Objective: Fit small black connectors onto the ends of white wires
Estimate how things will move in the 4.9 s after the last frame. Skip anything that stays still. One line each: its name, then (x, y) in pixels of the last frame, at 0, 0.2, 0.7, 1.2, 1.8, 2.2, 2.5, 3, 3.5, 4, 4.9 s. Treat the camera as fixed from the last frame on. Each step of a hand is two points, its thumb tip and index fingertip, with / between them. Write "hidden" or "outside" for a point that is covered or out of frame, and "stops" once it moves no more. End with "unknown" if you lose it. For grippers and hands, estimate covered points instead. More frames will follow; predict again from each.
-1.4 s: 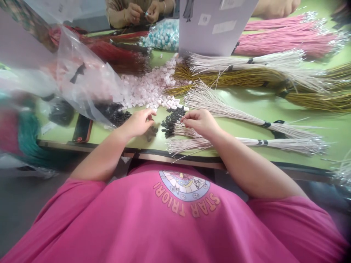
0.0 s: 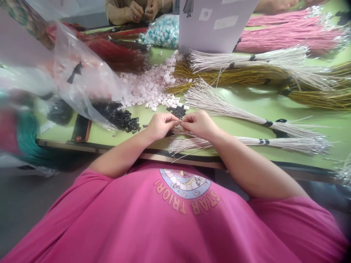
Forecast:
bundle of white wires with black connectors: (241, 141) (240, 142) (242, 141) (241, 140) (240, 140) (241, 141) (240, 140) (241, 140) (237, 141) stops
left hand: (180, 123)/(179, 123) (176, 121)/(176, 121) (156, 128)/(158, 129) (173, 120)/(175, 121) (177, 124)/(175, 124) (178, 123)/(175, 123) (180, 126)/(177, 125) (174, 127)/(174, 124) (151, 125)/(152, 124) (154, 134)/(156, 134) (160, 134)/(160, 131)
right hand: (182, 124)/(183, 129) (183, 121)/(182, 125) (181, 121)/(179, 123) (184, 124)/(181, 127) (184, 125)/(182, 129) (183, 124)/(182, 129) (181, 126)/(181, 131) (188, 148)/(184, 147) (186, 147)/(184, 148) (190, 157)/(186, 156) (186, 154)/(186, 156)

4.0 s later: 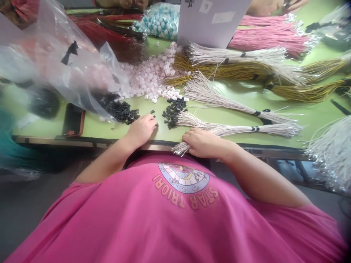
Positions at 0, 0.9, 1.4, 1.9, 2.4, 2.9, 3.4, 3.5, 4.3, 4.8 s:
bundle of white wires with black connectors: (231, 129) (233, 129) (241, 126) (235, 125) stops
left hand: (155, 126)/(157, 126) (163, 124)/(163, 122) (174, 115)/(174, 113) (176, 118)/(174, 115) (177, 119)/(174, 116) (176, 120)/(174, 116) (178, 122)/(177, 120) (179, 122)/(178, 120) (146, 118)/(147, 118) (178, 117)/(176, 120)
right hand: (191, 146)/(187, 145) (188, 143)/(188, 146) (184, 117)/(181, 119) (186, 115)/(187, 118) (186, 116)/(187, 119) (185, 116)/(190, 119) (183, 119)/(186, 122) (183, 120)/(185, 122) (182, 119)/(184, 123) (188, 119)/(189, 120)

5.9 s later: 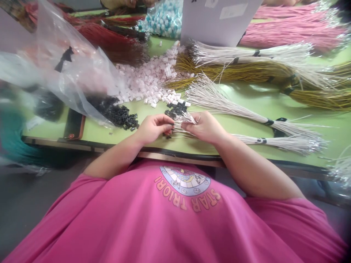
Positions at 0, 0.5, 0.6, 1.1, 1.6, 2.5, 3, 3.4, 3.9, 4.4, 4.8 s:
left hand: (173, 127)/(173, 124) (175, 128)/(174, 125) (176, 130)/(176, 127) (166, 136)/(170, 135) (153, 119)/(154, 118) (174, 124)/(173, 123) (175, 125)/(174, 123) (175, 125)/(174, 122) (177, 128)/(176, 125) (161, 128)/(162, 127) (152, 122)/(153, 123)

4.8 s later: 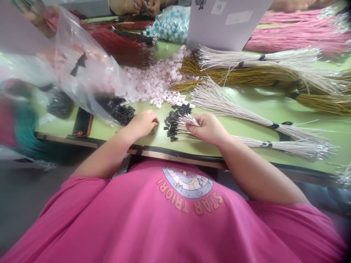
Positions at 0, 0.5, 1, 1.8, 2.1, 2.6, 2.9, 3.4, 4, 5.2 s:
left hand: (157, 123)/(158, 123) (177, 128)/(177, 126) (181, 131)/(180, 131) (156, 120)/(158, 121) (176, 126)/(178, 126) (178, 124)/(178, 125) (179, 127)/(179, 126) (182, 127)/(181, 126) (184, 127)/(182, 126) (153, 123)/(154, 124)

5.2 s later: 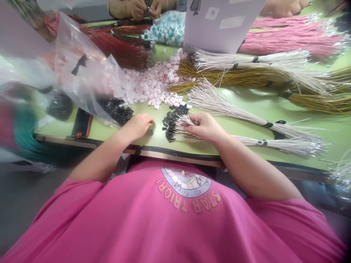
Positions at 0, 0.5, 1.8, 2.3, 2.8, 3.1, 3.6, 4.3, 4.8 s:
left hand: (151, 124)/(153, 125) (177, 127)/(178, 124) (181, 131)/(180, 131) (144, 128)/(148, 127) (166, 126)/(167, 126) (176, 128)/(176, 126) (175, 127)/(175, 126) (180, 131)/(178, 131) (147, 130)/(150, 128)

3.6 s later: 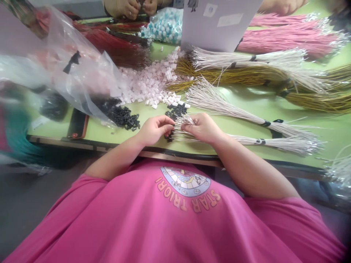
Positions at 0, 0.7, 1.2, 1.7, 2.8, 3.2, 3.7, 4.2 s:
bundle of white wires with black connectors: (240, 140) (240, 140) (240, 140) (244, 141) (250, 141) (245, 141) stops
left hand: (174, 127)/(174, 125) (178, 130)/(177, 131) (145, 130)/(148, 128) (145, 131)/(150, 131) (184, 127)/(183, 129) (181, 127)/(182, 125) (176, 127)/(176, 122) (177, 128)/(176, 123)
right hand: (183, 127)/(190, 132) (182, 130)/(187, 133) (181, 127)/(185, 132) (185, 121)/(181, 121) (188, 114)/(189, 118) (185, 129)/(186, 131) (185, 125)/(192, 129) (186, 126)/(192, 128)

